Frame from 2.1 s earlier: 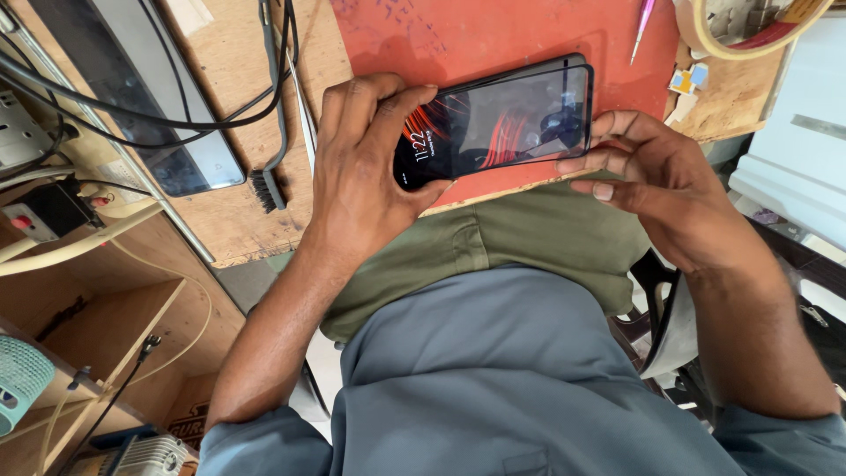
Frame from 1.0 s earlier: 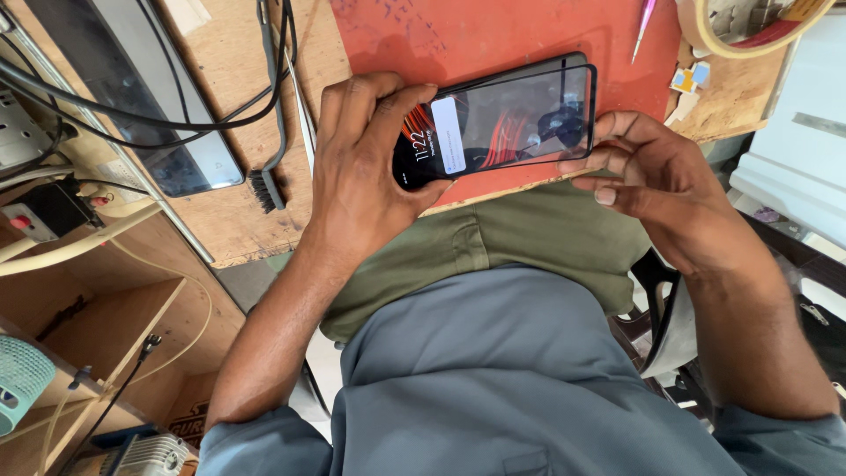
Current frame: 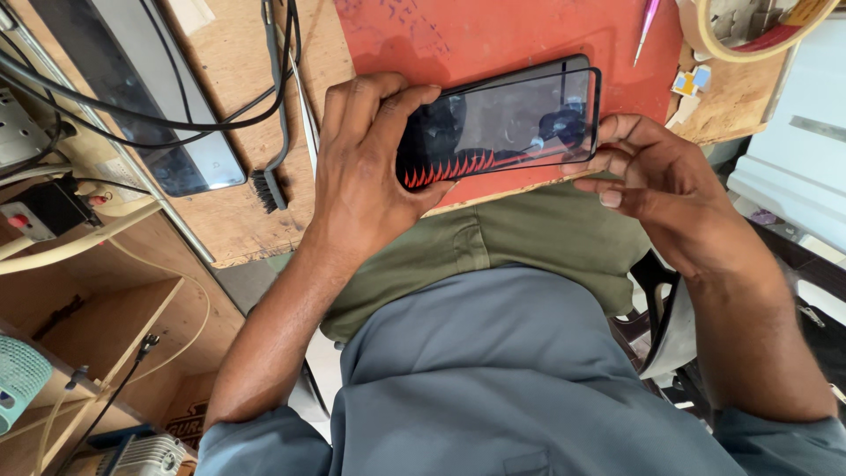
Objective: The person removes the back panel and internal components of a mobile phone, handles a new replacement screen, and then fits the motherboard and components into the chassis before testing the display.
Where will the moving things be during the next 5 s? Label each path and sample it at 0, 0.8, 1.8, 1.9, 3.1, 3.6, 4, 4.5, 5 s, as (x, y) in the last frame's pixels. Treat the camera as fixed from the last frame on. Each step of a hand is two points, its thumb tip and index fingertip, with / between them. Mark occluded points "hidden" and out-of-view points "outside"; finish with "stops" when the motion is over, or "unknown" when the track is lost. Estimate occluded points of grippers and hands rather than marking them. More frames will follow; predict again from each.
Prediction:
black-edged glass screen protector: (500, 128) (500, 129) (499, 129) (499, 129) (501, 130) (502, 130) (502, 130) (504, 137) (502, 158)
left hand: (443, 187)/(430, 91) (444, 186)/(430, 89) (443, 186)/(431, 91) (443, 185)/(430, 91) (443, 186)/(430, 90) (443, 187)/(429, 90) (443, 187)/(429, 90) (441, 188)/(431, 93) (443, 218)/(432, 123)
right hand: (609, 202)/(591, 139) (609, 202)/(590, 139) (609, 202)/(590, 140) (610, 201)/(590, 140) (612, 203)/(592, 141) (616, 205)/(593, 143) (616, 205)/(591, 142) (613, 206)/(588, 146) (649, 191)/(692, 124)

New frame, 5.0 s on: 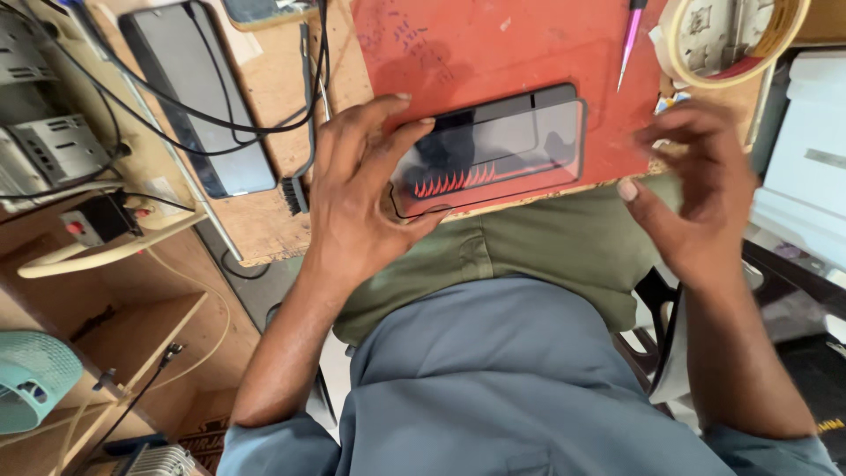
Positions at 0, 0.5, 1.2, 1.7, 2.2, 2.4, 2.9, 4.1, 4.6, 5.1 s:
black-edged glass screen protector: (489, 159) (488, 205) outside outside outside outside (558, 95) (121, 313) (150, 312) (190, 312)
left hand: (439, 214)/(428, 126) (465, 262)/(450, 174) (419, 239)/(380, 165) (411, 221)/(381, 164) (401, 216)/(376, 163) (401, 217)/(377, 163) (400, 253)/(393, 180) (84, 354)/(99, 349) (12, 390)/outside outside
right hand: (621, 188)/(654, 128) (543, 231)/(550, 177) outside outside outside outside (657, 160)/(546, 77) (512, 174)/(487, 160) (513, 189)/(484, 170) (546, 152)/(540, 137)

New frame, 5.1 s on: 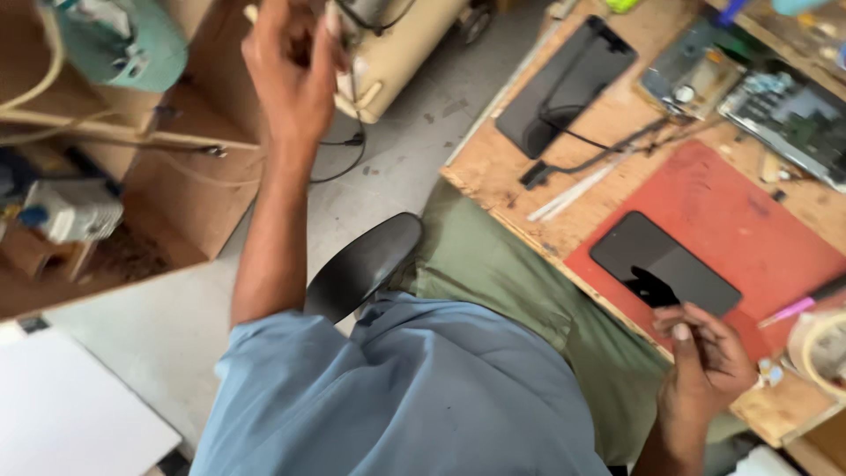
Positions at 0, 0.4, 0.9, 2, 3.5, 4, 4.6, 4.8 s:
black smartphone: (664, 270) (664, 270) (660, 277) (671, 282) (641, 294) (644, 297) (574, 326) (578, 322)
black-edged glass screen protector: (333, 157) (356, 180) stops
left hand: (331, 22)/(323, 5) (583, 264)/(636, 201) (615, 265)/(668, 220) (625, 265)/(703, 211) (642, 264)/(694, 220) (643, 269)/(699, 226) (684, 291)/(696, 290) (678, 287)/(687, 284)
right hand: (675, 324)/(682, 313) (675, 320)/(768, 296) (671, 317)/(750, 288) (670, 320)/(750, 291) (708, 331)/(637, 271) (710, 332)/(638, 273) (656, 368)/(566, 310) (662, 369)/(571, 308)

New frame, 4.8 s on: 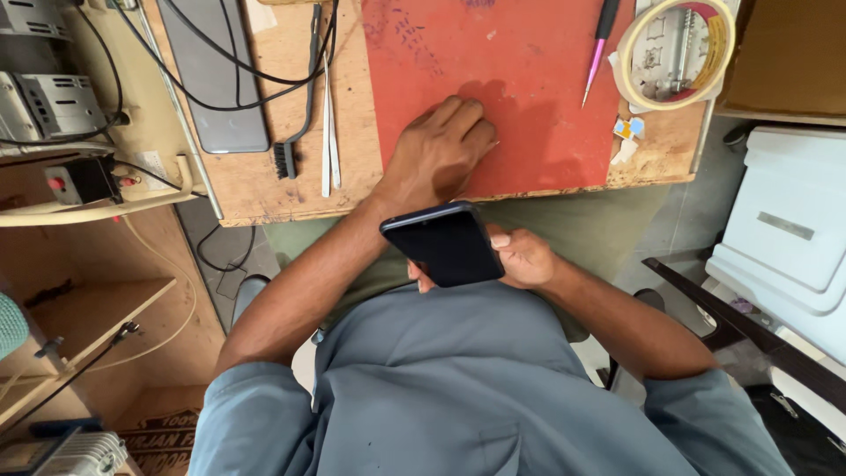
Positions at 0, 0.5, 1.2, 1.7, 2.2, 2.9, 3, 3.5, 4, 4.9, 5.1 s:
black smartphone: (446, 245) (472, 234) (506, 174) (509, 171) (508, 171) (504, 172) (504, 172) (506, 171) (506, 173) (498, 176) (488, 174)
left hand: (484, 146)/(485, 138) (414, 138)/(404, 128) (298, 116)/(289, 116) (290, 116)/(287, 105) (322, 137)/(316, 126) (318, 137)/(315, 134) (317, 137)/(314, 133) (320, 133)/(317, 129) (313, 128)/(310, 123) (425, 182)/(431, 147) (456, 204)/(449, 141)
right hand: (501, 240)/(415, 248) (516, 227)/(437, 224) (554, 176)/(468, 167) (555, 171)/(474, 161) (552, 170)/(472, 164) (550, 172)/(468, 165) (551, 170)/(469, 165) (552, 170)/(469, 164) (554, 174)/(470, 165) (542, 167)/(462, 178) (531, 177)/(468, 170)

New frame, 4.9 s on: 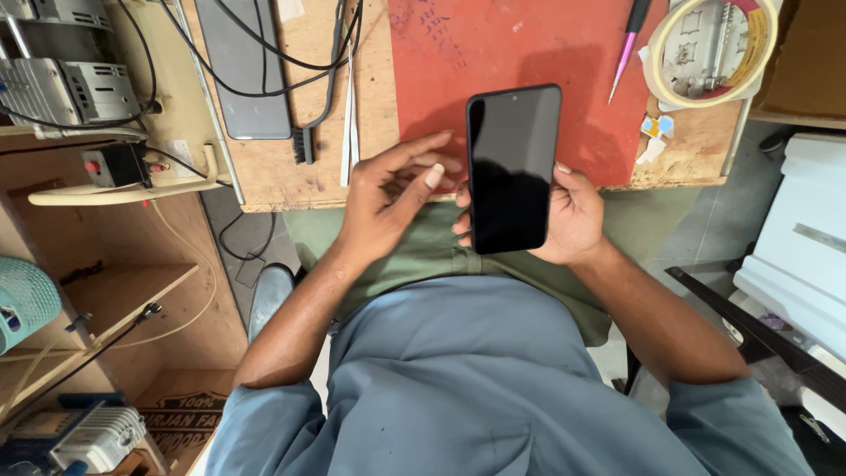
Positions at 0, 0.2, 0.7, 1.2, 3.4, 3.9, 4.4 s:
black smartphone: (512, 169) (502, 166) (498, 169) (499, 129) (492, 92) (520, 81) (526, 98)
left hand: (437, 173)/(445, 138) (468, 196)/(463, 134) (420, 180)/(424, 159) (469, 136)/(439, 77) (537, 118)/(494, 42) (484, 103)/(457, 58) unknown
right hand: (557, 160)/(475, 170) (545, 171)/(482, 163) (560, 172)/(569, 152) (546, 172)/(566, 164) outside (513, 103)/(525, 41) (531, 103)/(534, 58)

